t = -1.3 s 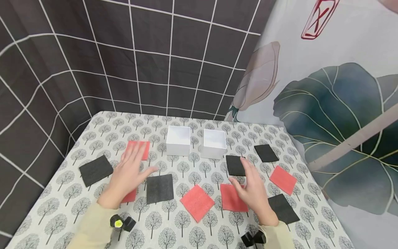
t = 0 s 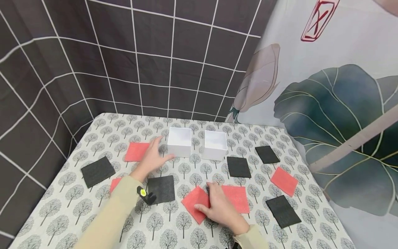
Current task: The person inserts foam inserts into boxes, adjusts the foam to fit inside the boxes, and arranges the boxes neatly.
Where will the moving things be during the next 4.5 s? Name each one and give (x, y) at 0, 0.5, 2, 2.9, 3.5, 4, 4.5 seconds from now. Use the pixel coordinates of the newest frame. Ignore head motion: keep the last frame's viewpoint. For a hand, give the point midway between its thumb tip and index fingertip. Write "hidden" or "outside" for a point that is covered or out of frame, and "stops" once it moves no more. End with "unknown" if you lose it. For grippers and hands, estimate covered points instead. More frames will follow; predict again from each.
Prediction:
red foam square: (196, 204) (195, 203) (195, 199) (197, 183) (196, 172) (190, 163) (187, 155)
right hand: (203, 195) (200, 201) (201, 200) (203, 184) (202, 172) (195, 163) (191, 155)

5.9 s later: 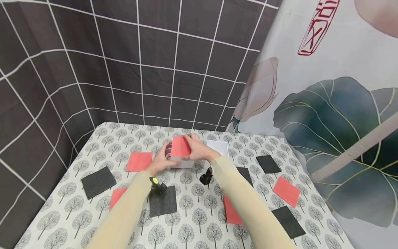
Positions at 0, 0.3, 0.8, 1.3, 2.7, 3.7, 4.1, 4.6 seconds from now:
right hand: (185, 147) (185, 146) (185, 147) (183, 145) (191, 147) (189, 148) (192, 145) (198, 150)

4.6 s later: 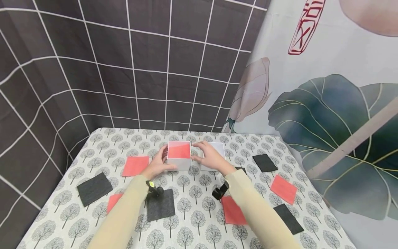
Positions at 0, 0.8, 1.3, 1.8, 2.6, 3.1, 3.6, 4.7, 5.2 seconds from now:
red foam square: (233, 211) (233, 211) (233, 211) (233, 211) (233, 209) (233, 210) (233, 209) (231, 204) (231, 201)
right hand: (194, 151) (205, 168) (214, 181) (224, 193) (232, 207) (234, 212) (234, 212) (233, 205) (233, 202)

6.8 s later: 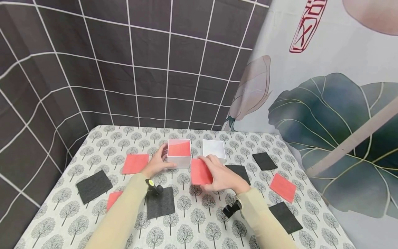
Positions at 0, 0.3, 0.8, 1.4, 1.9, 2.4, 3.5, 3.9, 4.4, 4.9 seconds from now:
red foam square: (201, 172) (198, 169) (192, 158) (183, 146) (178, 143) (177, 144) (178, 148) stops
right hand: (202, 172) (199, 169) (193, 159) (185, 146) (181, 143) (179, 144) (181, 147) (182, 149) (181, 151) (183, 152)

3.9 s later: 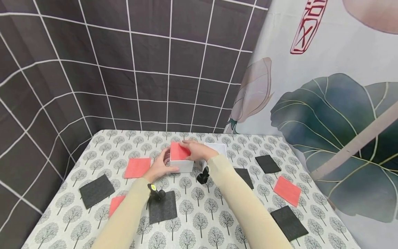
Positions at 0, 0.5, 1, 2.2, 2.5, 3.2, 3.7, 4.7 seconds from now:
right hand: (183, 152) (183, 154) (184, 155) (174, 152) (178, 148) (184, 150) (190, 157) (207, 174)

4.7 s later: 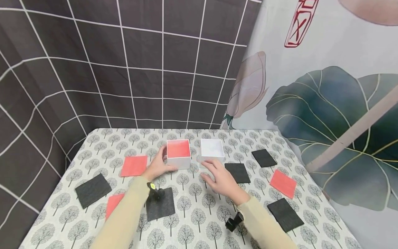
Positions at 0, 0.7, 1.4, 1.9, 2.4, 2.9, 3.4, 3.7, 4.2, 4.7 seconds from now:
black foam square: (285, 214) (285, 214) (285, 214) (285, 214) (278, 208) (279, 209) (280, 208) (280, 208) (278, 201) (270, 196)
right hand: (204, 170) (224, 182) (245, 191) (261, 200) (280, 207) (284, 212) (286, 211) (286, 211) (283, 204) (274, 199)

